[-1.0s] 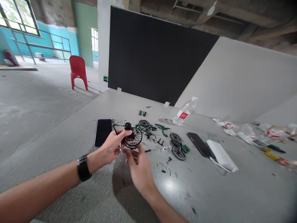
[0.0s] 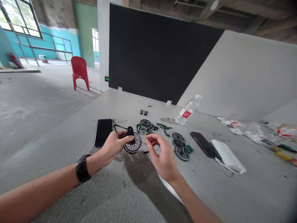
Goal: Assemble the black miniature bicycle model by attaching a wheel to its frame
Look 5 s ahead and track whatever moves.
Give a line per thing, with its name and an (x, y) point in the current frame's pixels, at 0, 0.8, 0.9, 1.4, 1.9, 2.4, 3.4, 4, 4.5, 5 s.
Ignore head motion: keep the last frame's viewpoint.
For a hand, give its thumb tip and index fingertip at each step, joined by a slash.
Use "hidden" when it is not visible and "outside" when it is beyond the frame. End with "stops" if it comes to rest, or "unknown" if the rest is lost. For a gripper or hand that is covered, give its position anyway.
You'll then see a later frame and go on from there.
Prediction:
black miniature bicycle frame with wheel: (130, 139) (127, 134) (126, 133) (127, 133) (129, 137) (129, 138) (131, 141) stops
left hand: (134, 137)/(133, 138) (131, 131)/(128, 134) (130, 130)/(128, 133) (130, 130)/(128, 132) (133, 133)/(130, 136) (134, 135)/(132, 137) (136, 138)/(134, 141) (136, 140)/(133, 142) stops
right hand: (148, 141)/(145, 138) (139, 137)/(139, 139) (137, 137)/(138, 139) (141, 136)/(139, 136) (139, 141)/(136, 142) (139, 143)/(135, 141) (141, 144)/(138, 143) (142, 146)/(135, 144) (142, 146)/(137, 147) (128, 155)/(127, 150)

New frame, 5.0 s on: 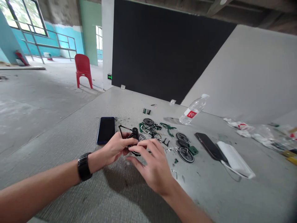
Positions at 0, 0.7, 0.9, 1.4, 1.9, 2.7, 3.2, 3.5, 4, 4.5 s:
right hand: (131, 155)/(130, 149) (135, 148)/(133, 148) (135, 150)/(132, 149) (137, 145)/(139, 145) (145, 140)/(147, 141) (146, 144)/(145, 144) (153, 132)/(153, 136) (155, 132)/(153, 136) (157, 137)/(151, 138) (155, 133)/(152, 135)

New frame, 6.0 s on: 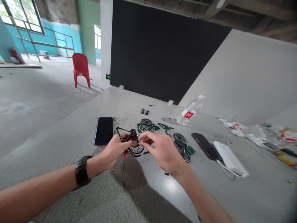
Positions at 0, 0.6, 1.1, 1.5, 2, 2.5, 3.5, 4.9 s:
black miniature bicycle frame with wheel: (133, 141) (133, 142) (133, 140) (132, 139) (131, 138) (131, 138) (134, 140) (138, 148)
left hand: (140, 142)/(138, 141) (139, 145)/(137, 142) (139, 143)/(138, 141) (138, 142)/(137, 141) (137, 140)/(136, 139) (137, 141)/(135, 138) (139, 140)/(138, 142) (140, 153)/(143, 150)
right hand: (141, 141)/(139, 142) (143, 142)/(141, 142) (143, 142)/(142, 142) (142, 143)/(140, 152) (142, 142)/(140, 149) (141, 142)/(138, 147) (141, 142)/(140, 145) (146, 147)/(144, 149)

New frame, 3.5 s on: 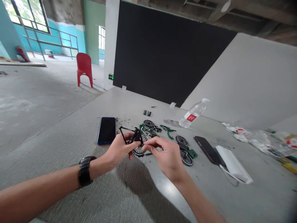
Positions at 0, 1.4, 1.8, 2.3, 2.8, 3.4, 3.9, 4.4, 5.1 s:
black miniature bicycle frame with wheel: (137, 141) (141, 149) (140, 151) (139, 153) (140, 151) (150, 138) (146, 143) stops
left hand: (143, 142)/(141, 143) (143, 154)/(146, 151) (142, 152)/(143, 153) (140, 156)/(141, 151) unknown
right hand: (144, 144)/(143, 146) (149, 148)/(147, 151) (147, 148)/(146, 151) (144, 150)/(143, 154) (145, 159)/(140, 146) (153, 145)/(154, 135) (148, 150)/(146, 143) (150, 148)/(146, 141) (149, 148)/(144, 142)

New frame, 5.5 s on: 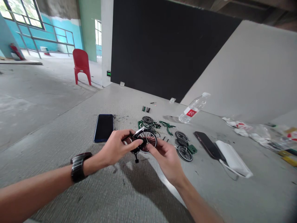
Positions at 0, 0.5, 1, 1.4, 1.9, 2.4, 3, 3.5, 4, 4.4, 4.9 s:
black miniature bicycle frame with wheel: (143, 140) (144, 140) (141, 138) (133, 131) (136, 136) (138, 141) (139, 141) (138, 140) (138, 147) (138, 147) (142, 149)
left hand: (142, 140)/(138, 143) (143, 142)/(143, 144) (141, 139)/(141, 143) (135, 130)/(133, 135) (138, 135)/(138, 139) (141, 139)/(141, 144) (141, 138)/(141, 143) (140, 136)/(139, 143) (143, 143)/(138, 150) (142, 143)/(138, 151) (147, 147)/(141, 154)
right hand: (147, 144)/(142, 137) (148, 143)/(145, 139) (148, 143)/(148, 139) (147, 159)/(146, 162) (150, 141)/(145, 141) (149, 139)/(148, 137) (149, 140)/(148, 138) (150, 141)/(148, 140) (139, 136)/(142, 140) (139, 137)/(142, 141) (141, 140)/(147, 135)

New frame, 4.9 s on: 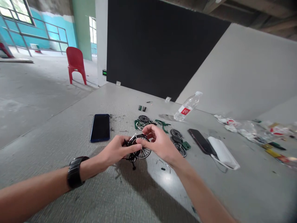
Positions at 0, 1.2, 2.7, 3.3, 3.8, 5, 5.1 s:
black miniature bicycle frame with wheel: (138, 147) (132, 139) (140, 159) (143, 171) (143, 170) stops
left hand: (143, 145)/(137, 152) (136, 136)/(131, 143) (138, 158)/(141, 157) (141, 169)/(140, 168) (141, 166)/(138, 167) (140, 165)/(141, 162) (140, 165)/(141, 162)
right hand: (137, 139)/(143, 133) (172, 148)/(171, 149) (167, 132)/(166, 133) (144, 129)/(143, 126) (148, 128)/(148, 130) (148, 135)/(148, 137) (148, 135)/(148, 137)

